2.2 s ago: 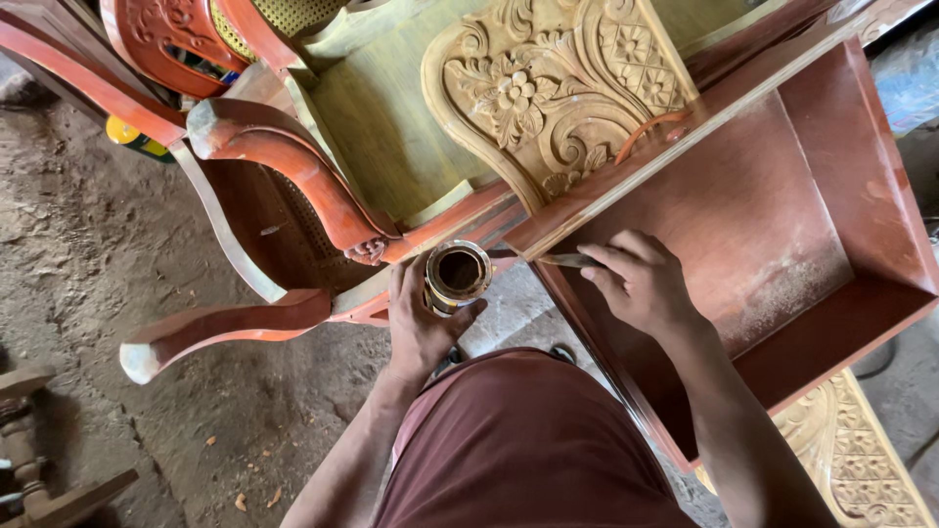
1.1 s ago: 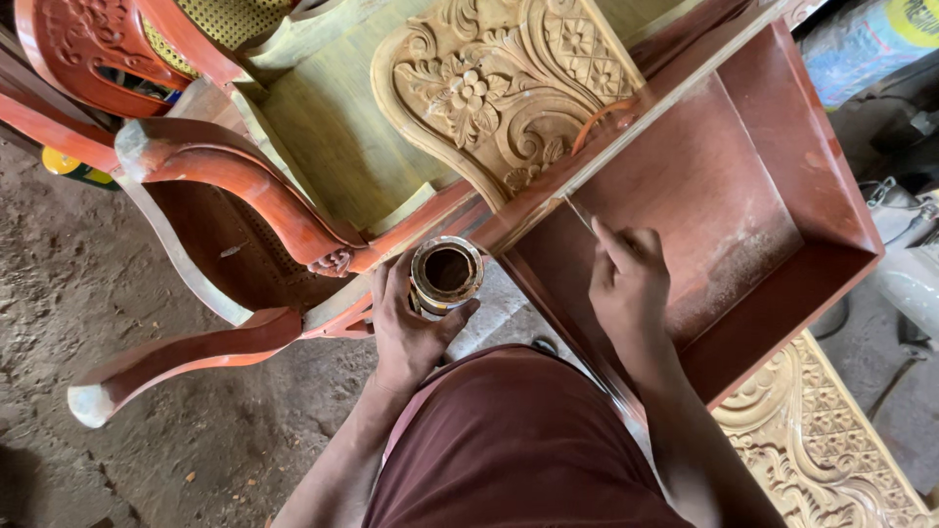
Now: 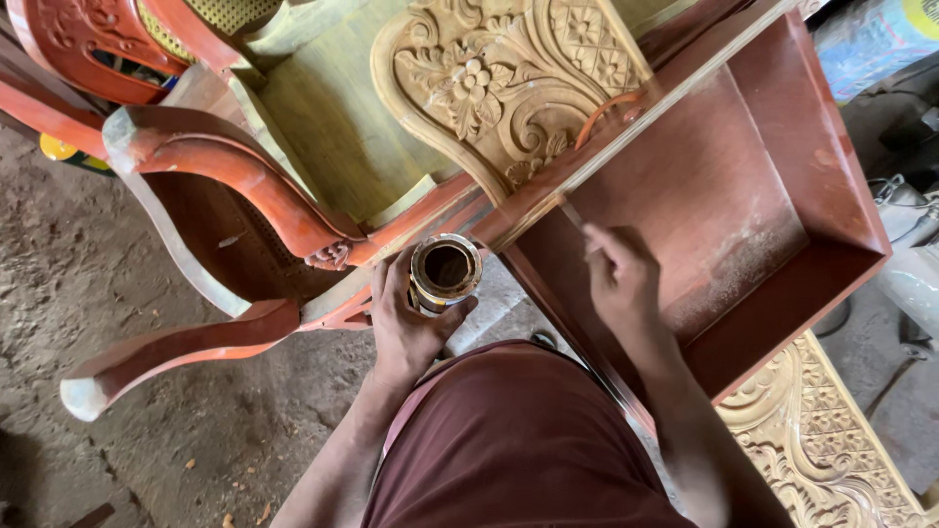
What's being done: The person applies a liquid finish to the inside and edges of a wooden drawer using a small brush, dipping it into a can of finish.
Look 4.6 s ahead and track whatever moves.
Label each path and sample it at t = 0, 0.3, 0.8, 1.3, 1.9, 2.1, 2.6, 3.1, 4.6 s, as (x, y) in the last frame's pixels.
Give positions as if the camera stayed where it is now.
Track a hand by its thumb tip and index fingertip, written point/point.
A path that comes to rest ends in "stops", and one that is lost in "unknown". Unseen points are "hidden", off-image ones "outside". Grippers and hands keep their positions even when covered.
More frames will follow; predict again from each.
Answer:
small open can of finish: (443, 273) (439, 269) (437, 267) (432, 265) (442, 263) (445, 264) (447, 268) (440, 268) (473, 285)
small thin brush: (580, 223) (606, 210) (655, 184) (649, 188) (587, 206) (608, 190) (565, 214) (558, 235) (527, 273)
left hand: (471, 300)/(421, 243) (467, 299)/(416, 241) (466, 298)/(416, 239) (462, 295)/(407, 241) (472, 295)/(422, 236) (472, 296)/(423, 237) (474, 298)/(424, 238) (470, 297)/(420, 239) (482, 309)/(447, 250)
right hand: (600, 239)/(596, 222) (603, 232)/(598, 222) (665, 191)/(646, 186) (665, 202)/(650, 183) (601, 230)/(594, 204) (614, 225)/(607, 194) (587, 241)/(583, 209) (578, 247)/(565, 221) (518, 292)/(507, 261)

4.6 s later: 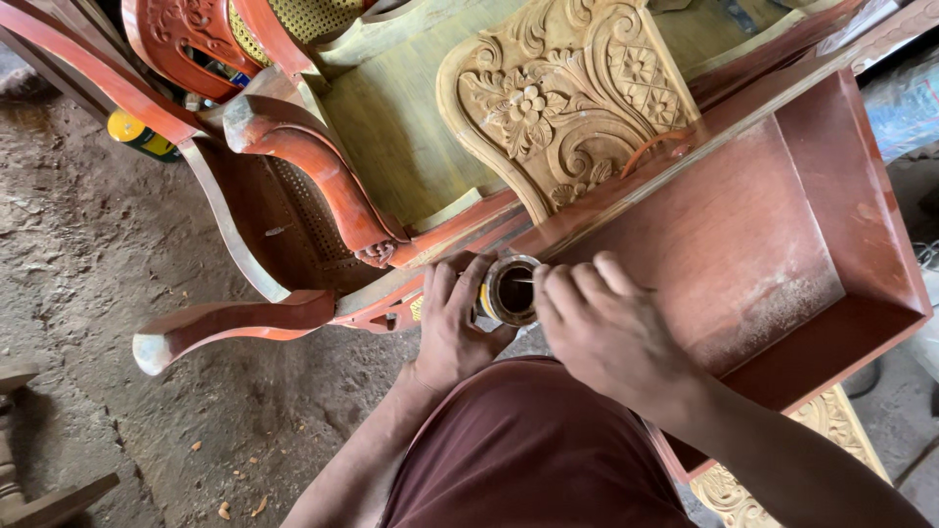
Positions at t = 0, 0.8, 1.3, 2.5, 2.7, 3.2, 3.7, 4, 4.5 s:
small thin brush: (565, 285) (583, 307) (666, 245) (650, 207) (634, 239) (650, 215) (632, 225) (637, 221) (663, 205)
left hand: (515, 316)/(492, 253) (528, 308)/(496, 247) (536, 315)/(503, 240) stops
right hand: (554, 303)/(547, 272) (614, 319)/(606, 301) (687, 274)/(688, 260) (657, 243)/(653, 216) (647, 250)/(639, 226) (661, 245)/(656, 213) (657, 245)/(651, 222) (661, 240)/(657, 218) (671, 233)/(667, 210)

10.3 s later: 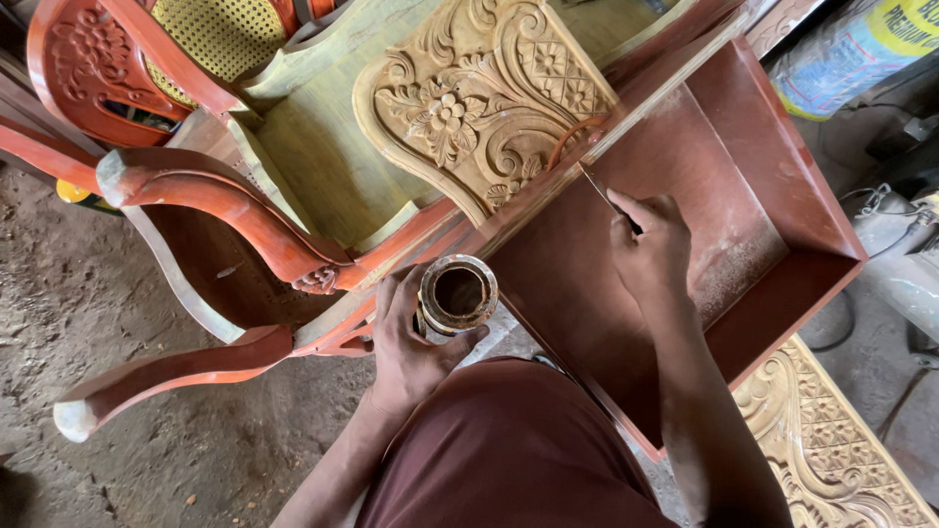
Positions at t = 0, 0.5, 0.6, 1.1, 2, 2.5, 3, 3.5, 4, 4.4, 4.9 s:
small open can of finish: (456, 296) (456, 297) (458, 298) (458, 299) (456, 299) (451, 298) (444, 302) (435, 323) (456, 285) (528, 256) (531, 246)
small thin brush: (605, 197) (610, 196) (616, 190) (606, 196) (601, 191) (605, 196) (530, 293) (463, 328) (556, 304) (648, 200) (620, 195)
left hand: (483, 332)/(432, 266) (484, 332)/(438, 266) (484, 332)/(438, 267) (485, 332)/(435, 266) (483, 332)/(434, 265) (479, 332)/(433, 266) (460, 334)/(417, 265) (444, 352)/(411, 280) (470, 318)/(437, 244) (542, 293)/(508, 210) (549, 284)/(515, 209)
right hand: (618, 219)/(611, 192) (627, 216)/(619, 188) (628, 215)/(621, 187) (624, 215)/(616, 190) (611, 218)/(607, 195) (619, 223)/(610, 197) (573, 313)/(552, 281) (475, 332)/(469, 314) (593, 311)/(586, 294) (660, 219)/(660, 198) (631, 222)/(628, 188)

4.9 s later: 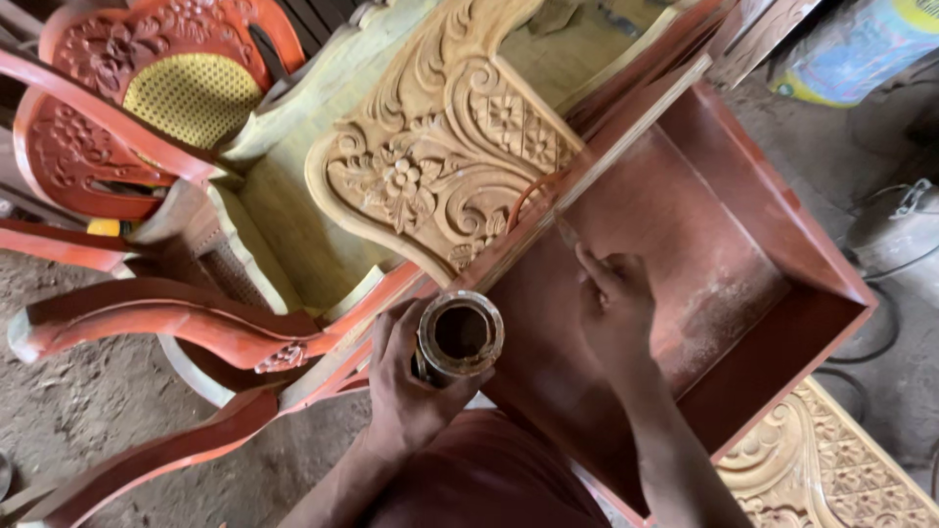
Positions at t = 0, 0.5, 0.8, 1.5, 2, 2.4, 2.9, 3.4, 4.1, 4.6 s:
small open can of finish: (459, 336) (445, 342) (438, 344) (449, 348) (472, 358) (473, 355) (458, 341) (461, 337) (462, 343) (460, 346)
small thin brush: (575, 246) (575, 275) (545, 264) (542, 315) (538, 339) (525, 338) (554, 334) (612, 202) (592, 200) (569, 232)
left hand: (485, 371)/(434, 302) (471, 375)/(422, 308) (468, 376)/(414, 308) (471, 379)/(422, 308) (483, 389)/(447, 313) (487, 385)/(449, 312) (480, 374)/(435, 300) (482, 374)/(438, 293) (484, 382)/(439, 298) (481, 382)/(437, 302)
right hand: (592, 271)/(580, 241) (578, 273)/(563, 244) (574, 273)/(558, 245) (585, 337)/(558, 310) (509, 362)/(498, 327) (550, 332)/(542, 325) (589, 334)/(583, 324) (625, 226)/(617, 198) (612, 226)/(597, 200) (591, 242)/(577, 222)

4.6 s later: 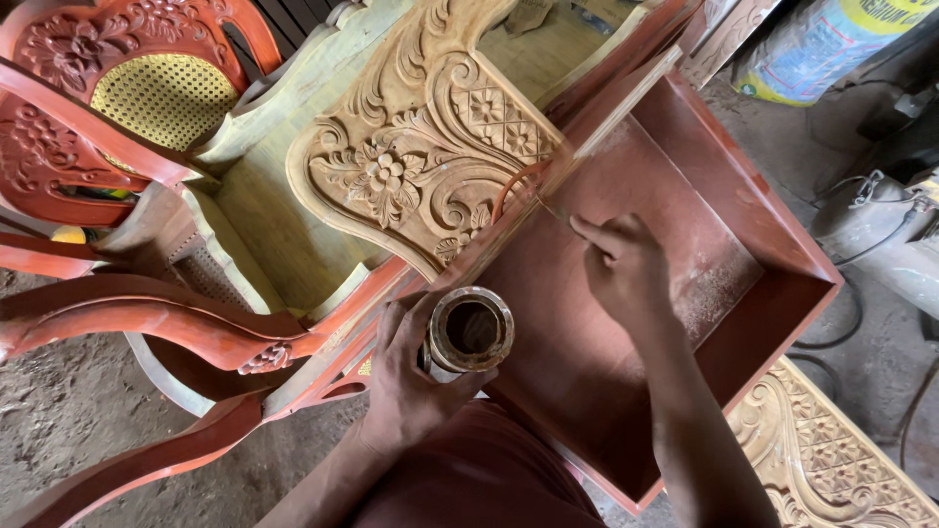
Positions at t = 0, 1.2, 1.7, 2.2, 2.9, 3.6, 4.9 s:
small open can of finish: (468, 333) (481, 330) (478, 328) (486, 327) (471, 312) (484, 324) (499, 312)
small thin brush: (568, 221) (607, 192) (626, 144) (606, 225) (532, 308) (546, 307) (637, 147)
left hand: (489, 369)/(446, 289) (499, 368)/(464, 290) (494, 366)/(458, 287) (504, 362)/(465, 281) (490, 343)/(444, 270) (494, 355)/(454, 282) (515, 353)/(480, 271)
right hand: (590, 231)/(576, 212) (615, 218)/(605, 191) (640, 176)/(628, 149) (607, 224)/(596, 198) (569, 333)/(552, 294) (568, 306)/(567, 301) (650, 187)/(640, 156)

